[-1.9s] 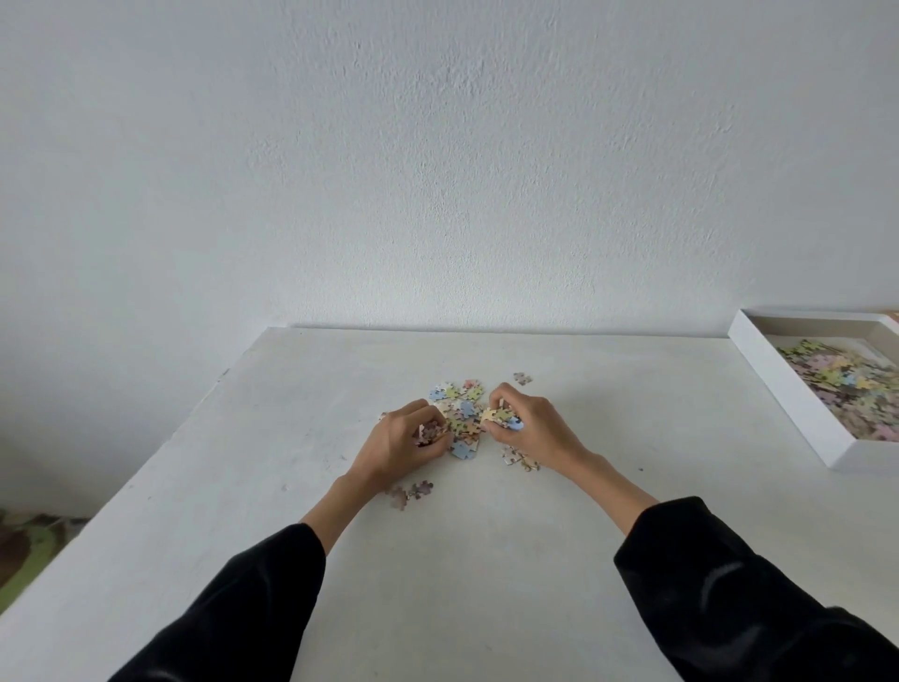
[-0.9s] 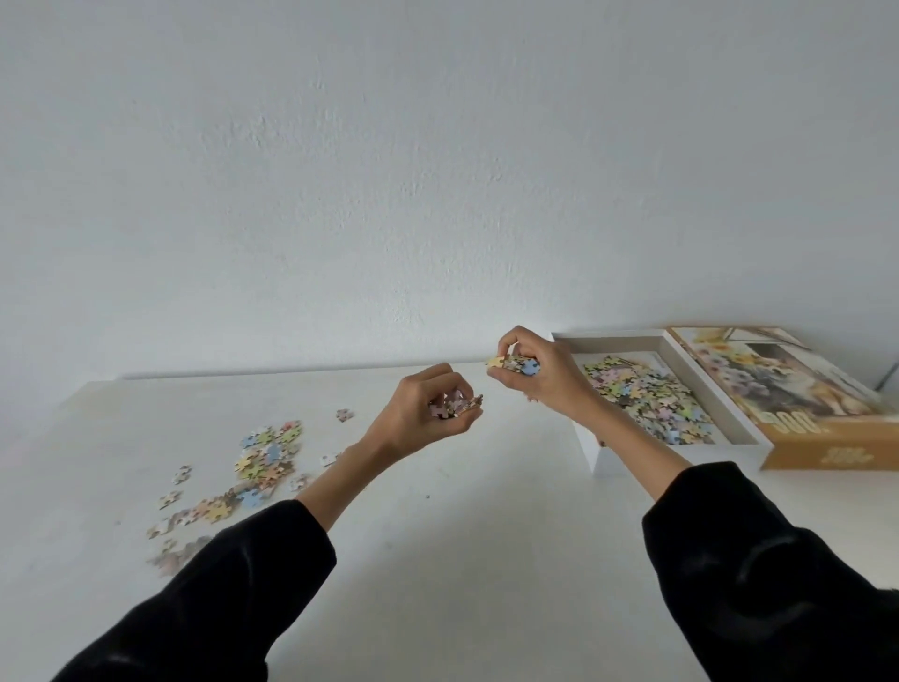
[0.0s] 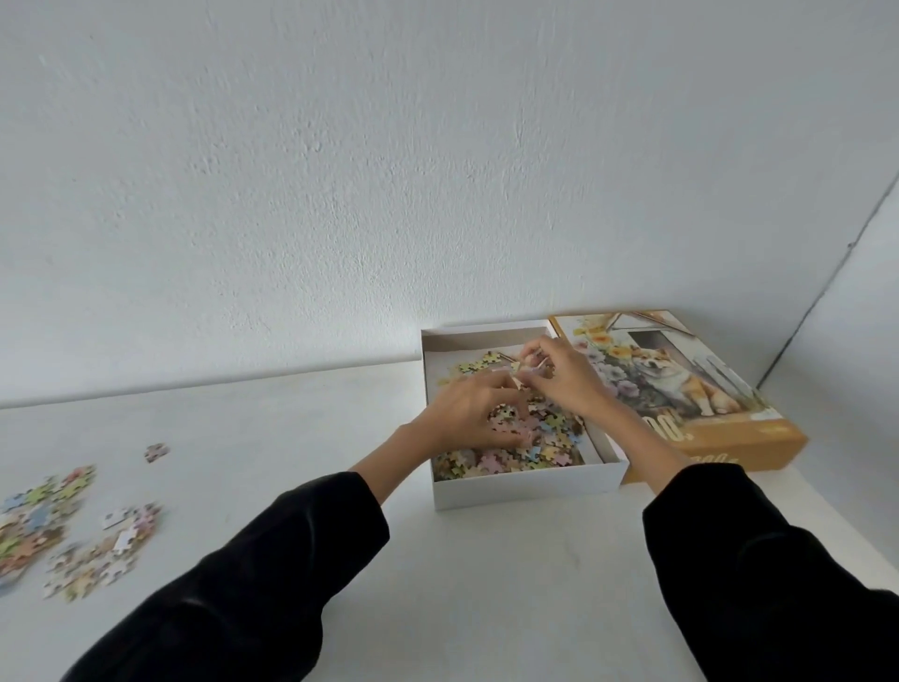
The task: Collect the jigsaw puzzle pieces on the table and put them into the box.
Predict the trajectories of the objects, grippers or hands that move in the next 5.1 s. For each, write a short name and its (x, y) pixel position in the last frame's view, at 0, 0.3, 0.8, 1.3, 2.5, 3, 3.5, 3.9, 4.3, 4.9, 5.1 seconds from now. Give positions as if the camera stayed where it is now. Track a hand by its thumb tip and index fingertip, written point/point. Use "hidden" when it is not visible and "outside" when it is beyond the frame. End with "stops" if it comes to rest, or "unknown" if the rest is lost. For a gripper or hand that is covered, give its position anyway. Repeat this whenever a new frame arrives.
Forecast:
handful of pastel puzzle pieces: hidden hidden hidden hidden hidden (71, 577) (54, 543) (84, 549) (54, 547) (64, 527) (57, 523)
left hand: (531, 436)/(524, 412) (510, 429)/(494, 397) (493, 389)/(472, 359) (479, 380)/(477, 364) (166, 462)/(176, 432) outside outside/(12, 481) outside outside/(3, 464) outside/(12, 462) outside/(23, 470)
right hand: (516, 371)/(521, 358) (522, 376)/(511, 364) (536, 377)/(510, 347) (515, 376)/(505, 357) (233, 442)/(219, 409) (25, 640)/(92, 503) outside/(79, 468) (3, 531)/(95, 457) (2, 600)/(61, 464) (2, 568)/(56, 483) outside/(51, 484)

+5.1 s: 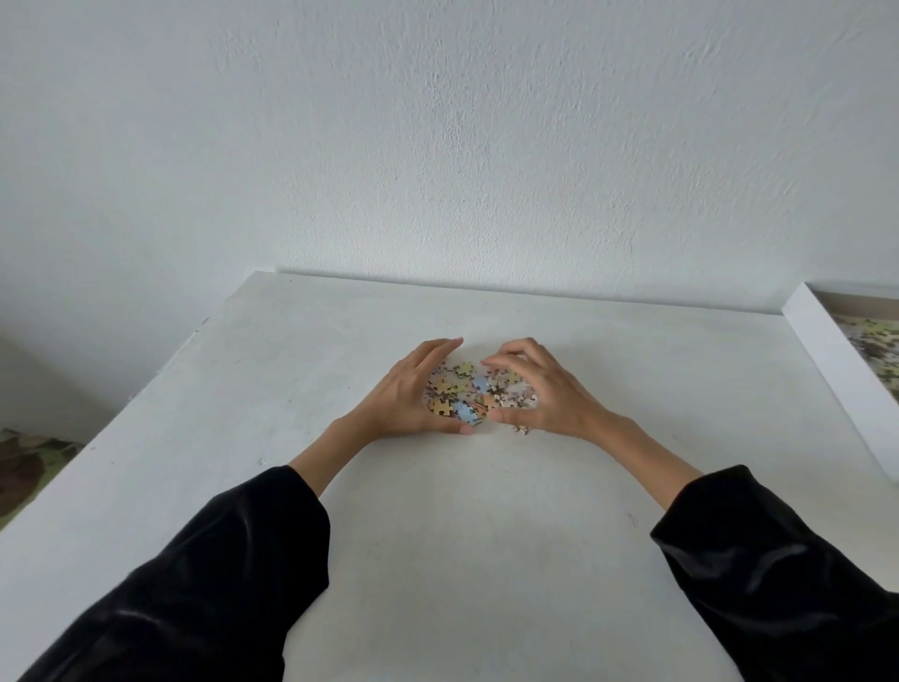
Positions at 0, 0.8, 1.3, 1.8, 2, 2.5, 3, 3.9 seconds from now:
handful of multicolored puzzle pieces: (451, 394) (449, 398) (465, 377) (609, 363) (723, 364) outside outside hidden
handful of pastel puzzle pieces: (510, 392) (504, 394) (533, 350) (688, 320) (815, 321) outside outside hidden
left hand: (474, 428)/(462, 339) (470, 405)/(460, 396) (488, 385)/(476, 386) (636, 373)/(617, 377) (754, 375)/(739, 380) outside outside outside
right hand: (487, 412)/(481, 357) (490, 398)/(494, 391) (508, 355)/(509, 354) (654, 323)/(656, 328) (773, 320)/(774, 327) outside outside outside

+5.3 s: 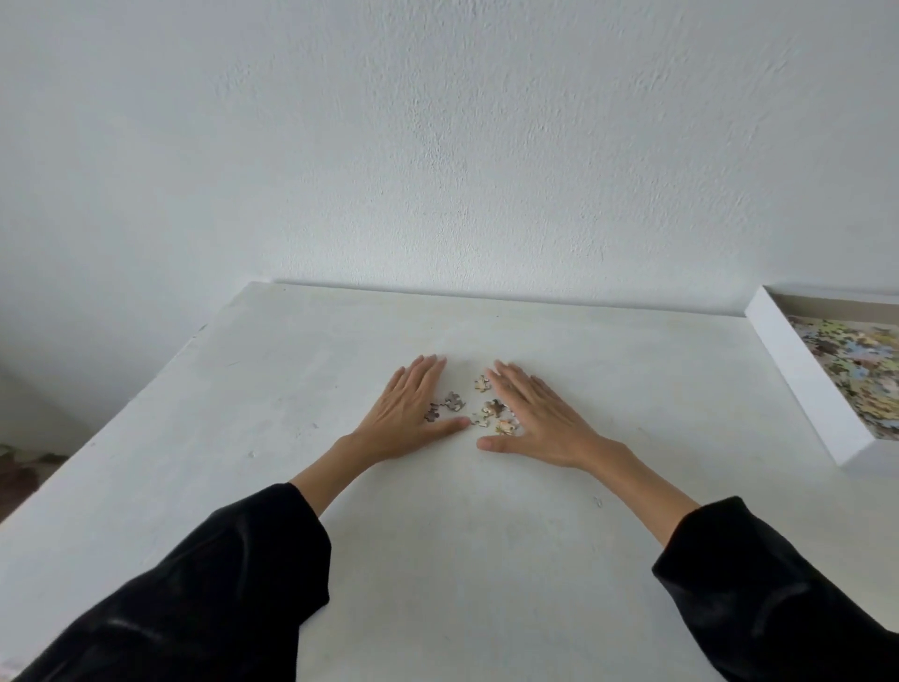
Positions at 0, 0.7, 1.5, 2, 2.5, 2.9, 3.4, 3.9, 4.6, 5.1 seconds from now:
small handful of puzzle pieces: (441, 406) (441, 400) (459, 392) (551, 359) (816, 357) outside outside hidden hidden hidden
small handful of pink and tan puzzle pieces: (497, 415) (496, 413) (522, 384) (629, 342) (895, 334) outside outside hidden hidden hidden
left hand: (470, 422)/(441, 355) (459, 406)/(443, 392) (481, 395)/(466, 393) (576, 363)/(562, 362) (851, 367)/(828, 364) outside outside (898, 391)/(883, 391) (524, 406)/(523, 398) (494, 425)/(495, 407)
right hand: (482, 444)/(490, 365) (473, 420)/(487, 401) (518, 386)/(521, 388) (623, 340)/(633, 346) (883, 330)/(885, 337) outside outside (880, 331)/(876, 320) (560, 401)/(554, 387) (548, 418)/(549, 401)

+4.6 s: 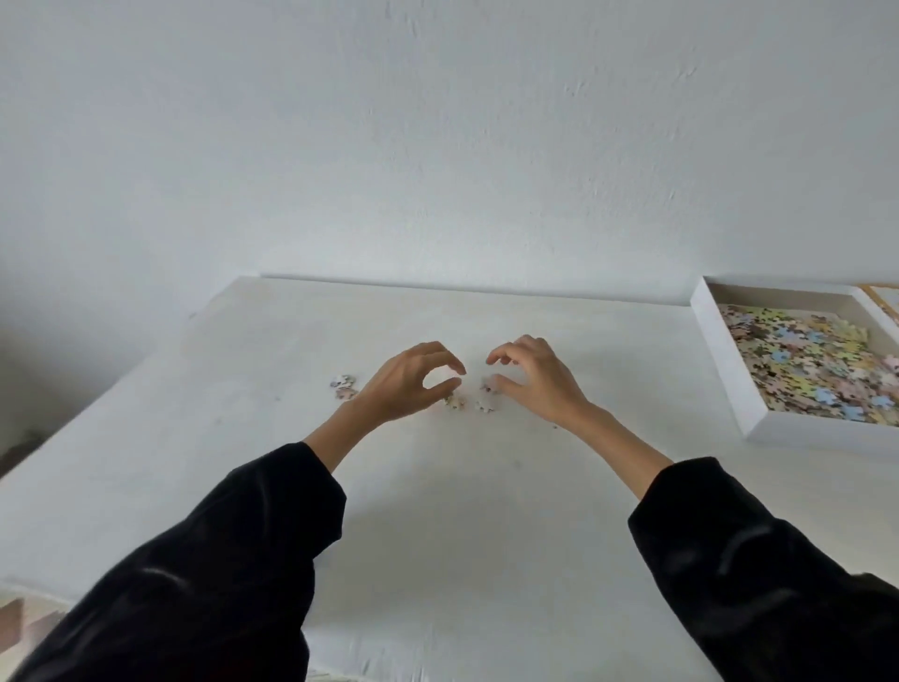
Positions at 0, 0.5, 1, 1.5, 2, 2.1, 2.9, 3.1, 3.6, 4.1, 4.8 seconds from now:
small bunch of white and brown puzzle pieces: hidden (444, 396) (443, 396) (410, 376) (423, 381) (425, 382) (433, 376) (433, 377) (433, 390) (385, 383) (377, 376)
small bunch of pink and gray puzzle pieces: hidden (489, 387) (503, 380) (507, 387) (509, 401) (507, 402) (503, 398) (499, 396) (505, 391) (512, 399) (517, 387)
left hand: (458, 381)/(460, 375) (431, 398)/(438, 385) (437, 399)/(449, 386) (410, 379)/(417, 378) (455, 402)/(455, 389) (458, 407)/(458, 392) (460, 408)/(462, 392) (463, 408)/(463, 395) (447, 399)/(440, 395) (396, 381)/(399, 397) (407, 395)/(397, 387)
right hand: (493, 378)/(489, 366) (485, 394)/(488, 380) (490, 389)/(494, 378) (505, 390)/(502, 400) (478, 411)/(482, 401) (480, 408)/(485, 407) (484, 401)/(482, 392) (482, 403)/(493, 399) (509, 388)/(488, 388) (482, 393)/(488, 378) (505, 380)/(497, 358)

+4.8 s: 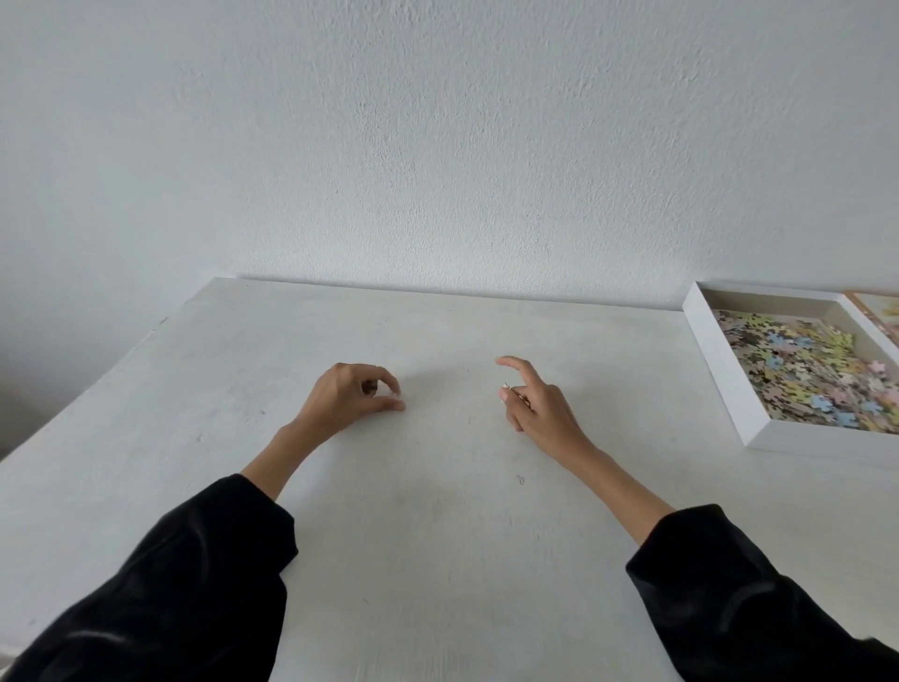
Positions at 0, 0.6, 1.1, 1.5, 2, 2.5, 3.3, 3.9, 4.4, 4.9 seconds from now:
small bunch of white and brown puzzle pieces: (371, 387) (333, 379) (289, 387) (299, 389) (295, 369) (280, 380) (299, 389) (318, 381) (399, 377) (403, 395)
small bunch of pink and gray puzzle pieces: (518, 397) (484, 395) (436, 398) (401, 400) (406, 395) (398, 396) (386, 399) (412, 385) (494, 388) (476, 411)
left hand: (404, 406)/(393, 398) (331, 366)/(348, 382) (324, 385)/(330, 374) (331, 397)/(336, 383) (311, 366)/(299, 372) (296, 364)/(290, 387) (333, 396)/(328, 387) (321, 383)/(333, 382) (423, 382)/(404, 388) (429, 391)/(409, 402)
right hand: (506, 390)/(497, 367) (464, 380)/(494, 405) (400, 380)/(382, 378) (368, 406)/(374, 399) (401, 391)/(382, 376) (325, 414)/(326, 398) (356, 414)/(374, 411) (397, 382)/(383, 380) (455, 395)/(470, 398) (445, 427)/(441, 401)

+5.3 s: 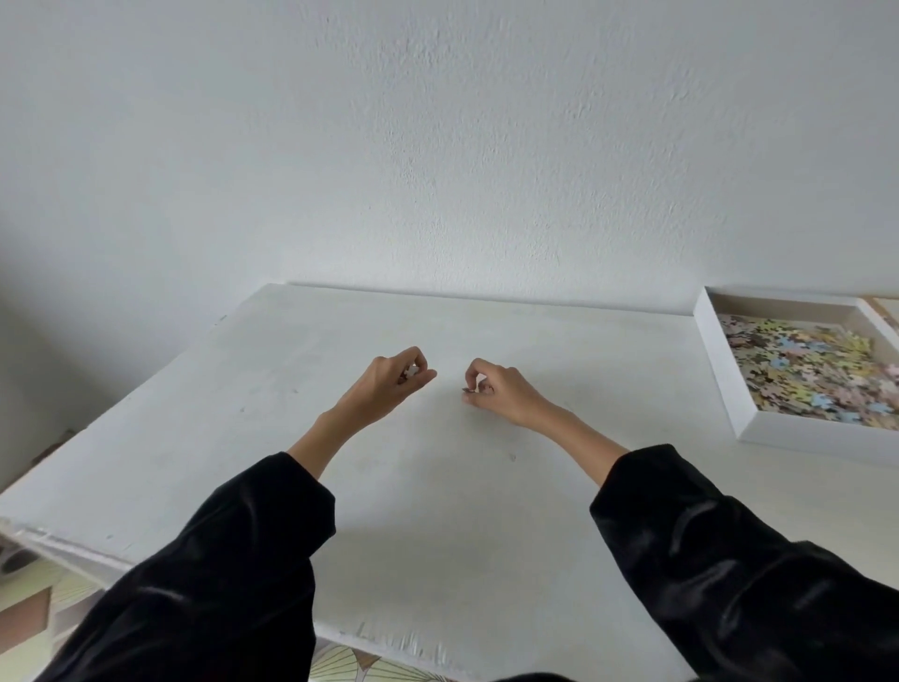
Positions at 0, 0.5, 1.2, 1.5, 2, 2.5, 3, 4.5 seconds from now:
white open puzzle box: (806, 370) (806, 370) (806, 370) (806, 370) (806, 370) (773, 379) (773, 377) (587, 414)
small bunch of white and brown puzzle pieces: (412, 370) (528, 351) (795, 339) (805, 349) hidden hidden hidden hidden
small bunch of pink and gray puzzle pieces: (482, 384) (632, 342) (889, 335) (886, 347) hidden hidden hidden hidden
left hand: (432, 371)/(415, 379) (547, 356)/(532, 357) (819, 350)/(802, 348) (833, 361)/(813, 342) (793, 344)/(780, 331) (773, 356)/(751, 335) (767, 358)/(739, 340) (550, 376)/(549, 346)
right hand: (463, 395)/(475, 391) (599, 346)/(615, 346) (842, 333)/(857, 335) (853, 345)/(861, 348) (870, 354)/(866, 329) (855, 366)/(861, 342) (859, 375)/(860, 361) (624, 400)/(628, 367)

